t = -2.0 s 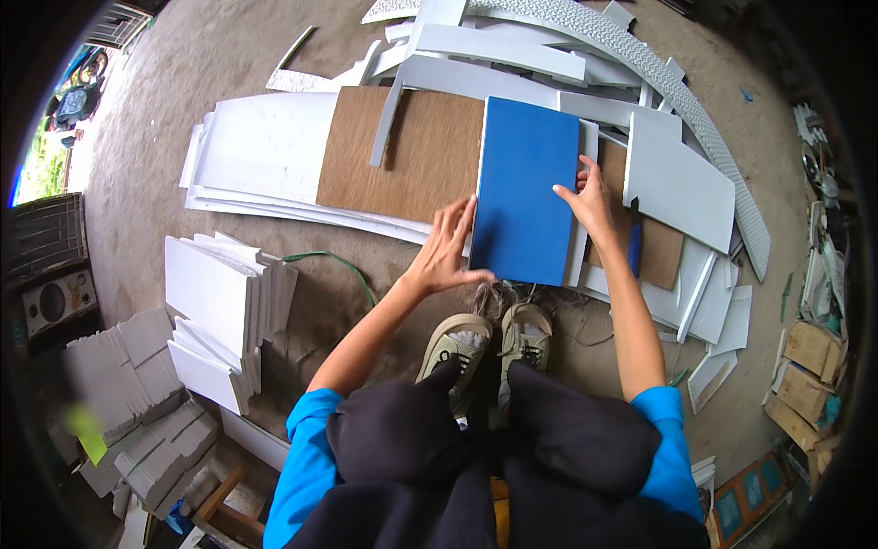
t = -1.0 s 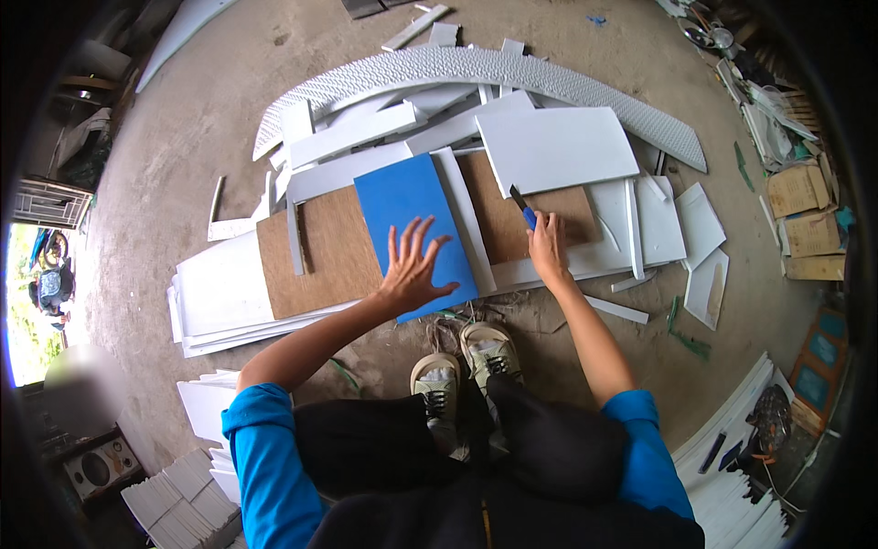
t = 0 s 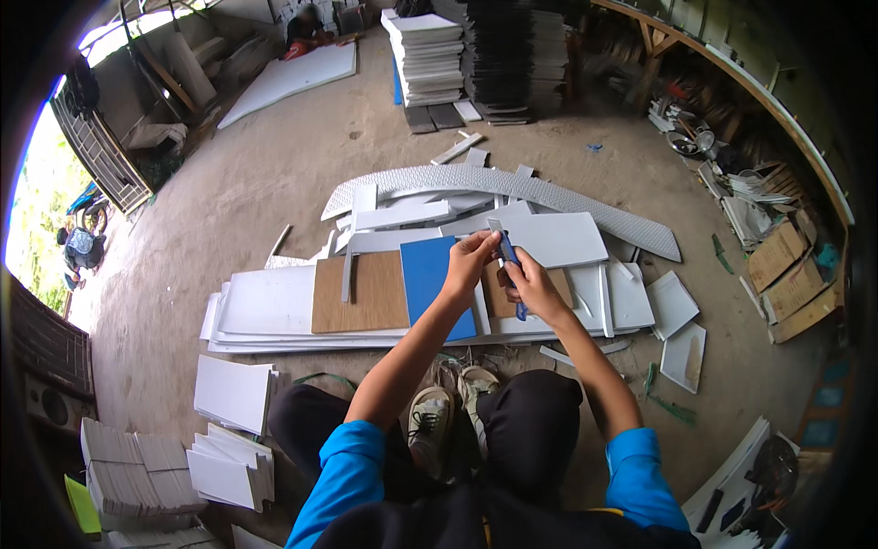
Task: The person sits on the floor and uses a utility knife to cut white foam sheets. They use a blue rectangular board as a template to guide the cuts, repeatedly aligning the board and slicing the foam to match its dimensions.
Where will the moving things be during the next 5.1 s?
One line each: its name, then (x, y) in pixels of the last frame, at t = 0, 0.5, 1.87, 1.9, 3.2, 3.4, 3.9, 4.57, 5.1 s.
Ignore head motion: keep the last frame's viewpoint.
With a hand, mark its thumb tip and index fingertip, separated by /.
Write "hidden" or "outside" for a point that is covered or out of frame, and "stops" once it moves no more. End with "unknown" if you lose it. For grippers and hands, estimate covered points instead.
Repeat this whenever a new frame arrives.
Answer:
blue utility knife: (510, 261) (498, 277) (456, 258) (459, 267) (464, 285) (492, 334) (451, 241) (488, 326) (455, 241)
left hand: (497, 239)/(503, 244) (432, 304)/(414, 276) (459, 329)/(447, 276) (458, 329)/(446, 276) (465, 329)/(445, 274) stops
right hand: (505, 268)/(502, 268) (499, 286)/(501, 285) (462, 272)/(465, 273) (465, 280)/(468, 282) (471, 296)/(473, 298) (495, 345)/(500, 344) (455, 253)/(459, 252) (490, 334)/(495, 333) (457, 253)/(463, 255)

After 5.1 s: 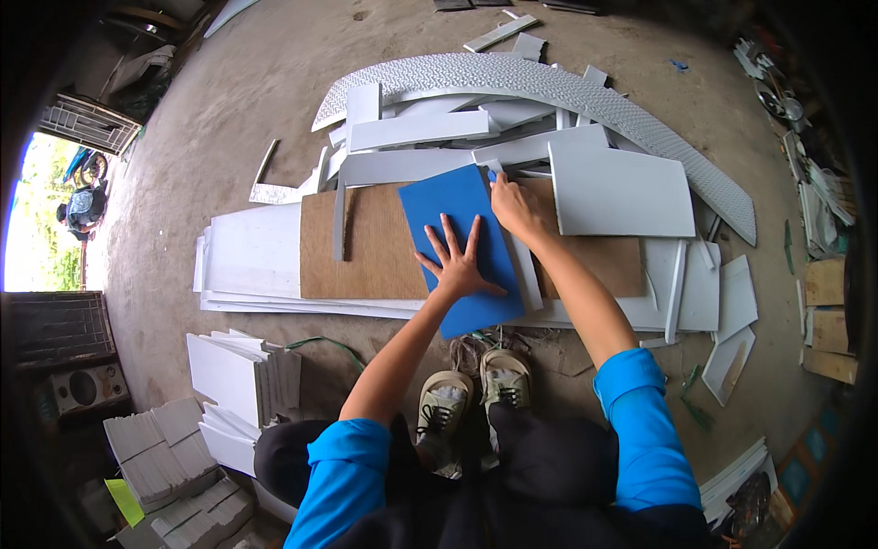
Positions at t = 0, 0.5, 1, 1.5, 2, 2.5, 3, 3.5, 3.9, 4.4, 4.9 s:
blue rectangular template board: (460, 248) (459, 248) (457, 251) (458, 246) (461, 253) (459, 247) (461, 248) (463, 249) (458, 243) (458, 216) (457, 215)
blue utility knife: (492, 176) (491, 202) (524, 267) (527, 292) (529, 314) (484, 175) hidden hidden hidden (522, 270) (527, 291)
white foam sheet: (521, 261) (521, 261) (521, 261) (521, 261) (521, 261) (521, 261) (521, 261) (522, 247) (516, 233) (509, 204) (508, 204)
left hand: (500, 297)/(475, 220) (499, 297)/(474, 219) (499, 292)/(471, 216) (500, 297)/(474, 219) (501, 292)/(474, 216) (502, 296)/(474, 220) (499, 295)/(472, 219) (505, 317)/(508, 275) (502, 312)/(508, 274) (501, 285)/(505, 249) (503, 278)/(504, 244)
right hand: (494, 186)/(502, 188) (496, 212)/(498, 214) (532, 273)/(534, 268) (483, 180)/(487, 177) (531, 321)/(536, 317) (492, 186)/(497, 185) (491, 208)/(493, 217) (528, 308)/(534, 304) (528, 293)/(533, 291) (525, 278)/(530, 274) (530, 302)/(537, 301)

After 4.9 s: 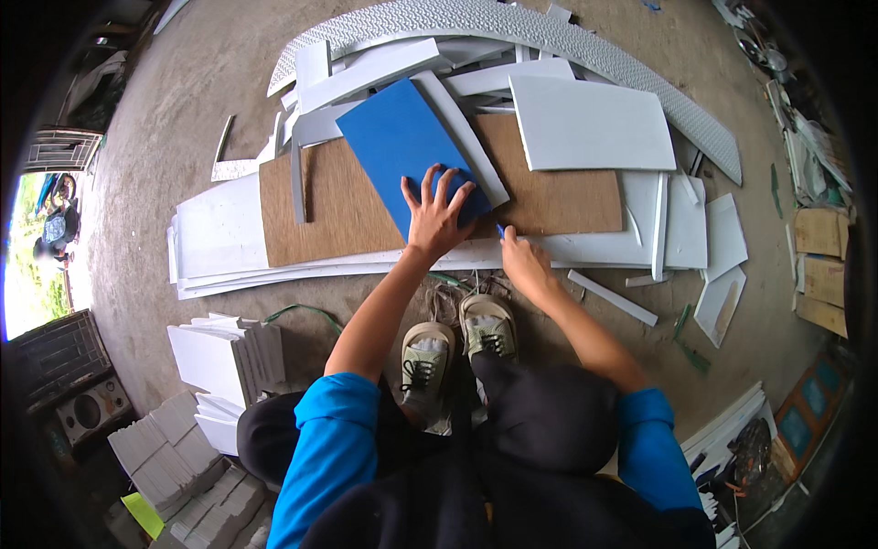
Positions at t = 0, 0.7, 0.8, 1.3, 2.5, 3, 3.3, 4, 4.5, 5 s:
blue rectangular template board: (410, 154) (407, 157) (406, 159) (315, 223) (307, 220) stops
blue utility knife: (501, 232) (472, 138) (468, 144) (384, 203) (510, 153) (549, 139) (555, 138) (508, 131) (504, 128) (501, 129)
white foam sheet: (465, 137) (438, 104) (439, 104) (412, 161) (421, 155) (426, 154) (433, 173) stops
left hand: (474, 220)/(471, 184) (410, 188)/(361, 184) (411, 188)/(363, 185) (330, 229)/(294, 233) (412, 85)/(397, 71) (454, 71)/(439, 45) (457, 91)/(445, 59) (464, 87)/(453, 70) stops
right hand: (505, 243)/(512, 241) (470, 144)/(477, 146) (464, 149)/(470, 152) (376, 192)/(386, 202) (508, 164)/(512, 123) (551, 160)/(551, 136) (557, 166)/(559, 167) (500, 152)/(521, 149) stops

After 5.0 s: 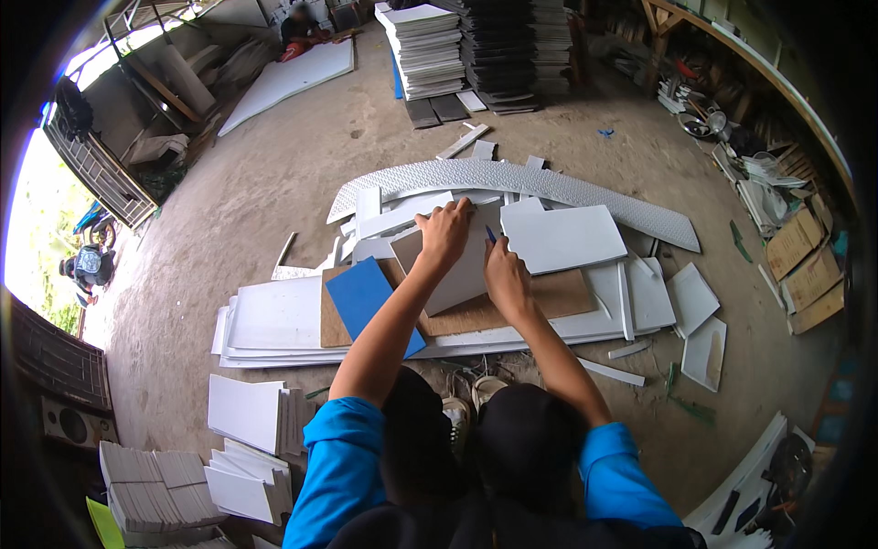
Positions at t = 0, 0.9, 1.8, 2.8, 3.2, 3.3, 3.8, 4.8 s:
blue utility knife: (491, 236) (483, 229) (486, 229) (485, 243) (510, 315) (504, 315) (491, 275) (495, 312)
left hand: (467, 216)/(464, 209) (459, 223)/(464, 207) (482, 216)/(473, 207) (485, 225)/(471, 215) (480, 230)/(467, 219) (479, 226)/(466, 217) (482, 219)/(467, 211) (485, 225)/(469, 211)
right hand: (489, 244)/(501, 250) (489, 237)/(493, 251) (492, 242)/(497, 238) (487, 253)/(493, 254) (508, 321)/(515, 322) (507, 321)/(515, 320) (492, 288)/(500, 286) (495, 326)/(502, 319)

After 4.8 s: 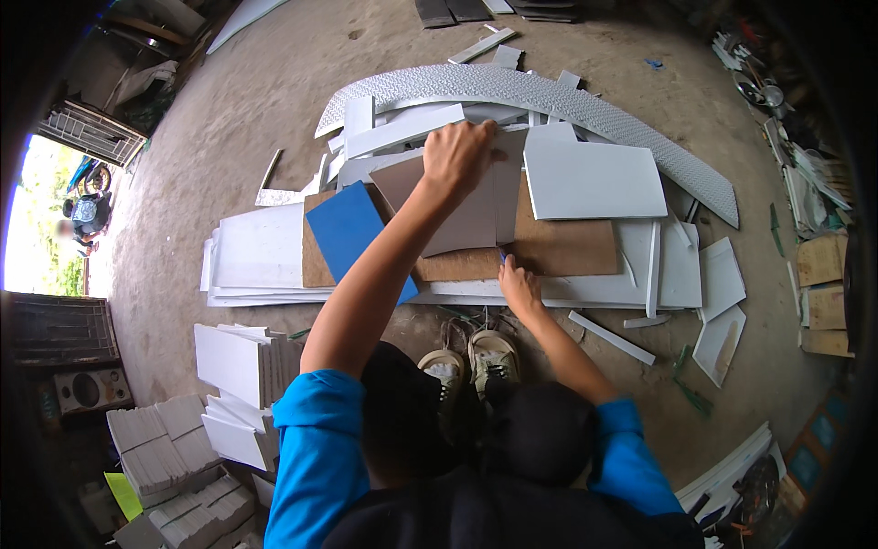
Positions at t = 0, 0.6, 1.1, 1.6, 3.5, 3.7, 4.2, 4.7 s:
blue utility knife: (503, 258) (520, 234) (484, 254) hidden (645, 286) (646, 268) (584, 230) (587, 244)
white foam sheet: (453, 209) (393, 197) (238, 285) (226, 368) (230, 361) stops
white foam sheet: (594, 181) (594, 181) (594, 181) (594, 181) (571, 199) (512, 258) (462, 232) (355, 292)
narrow white foam strip: (509, 185) (449, 143) stops
left hand: (501, 159)/(481, 138) (371, 137)/(360, 128) (246, 354)/(233, 345) (258, 394)/(245, 396) (501, 217)/(502, 214) (438, 277)/(443, 273) (417, 258)/(404, 248) (361, 295)/(352, 294)
right hand: (503, 269)/(512, 261) (521, 241)/(531, 230) (317, 263)/(319, 240) (261, 335)/(250, 314) (639, 304)/(652, 291) (640, 289)/(653, 278) (590, 241)/(600, 227) (419, 269)/(415, 246)

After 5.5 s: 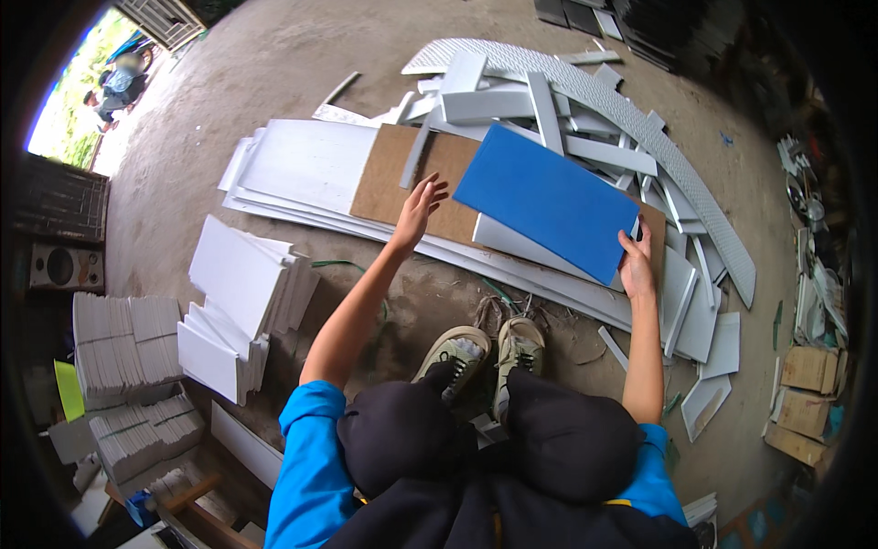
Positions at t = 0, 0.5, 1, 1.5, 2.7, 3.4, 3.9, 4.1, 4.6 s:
blue rectangular template board: (547, 200) (549, 231) (552, 227) (528, 205) (510, 230) stops
white foam sheet: (514, 242) (514, 242) (601, 152) (550, 147) (564, 183) (564, 182) (570, 186) (580, 185) (600, 189)
left hand: (431, 185)/(437, 176) (484, 220)/(480, 201) (495, 196)/(492, 188) (470, 198)/(464, 179) (463, 257)/(438, 197) (451, 263)/(442, 206) (462, 263)/(461, 212) (507, 274)/(530, 232) (557, 285)/(568, 236)
right hand: (618, 231)/(633, 213) (605, 246)/(631, 229) (599, 230)/(629, 198) (578, 201)/(585, 173) (567, 249)/(585, 232) stops

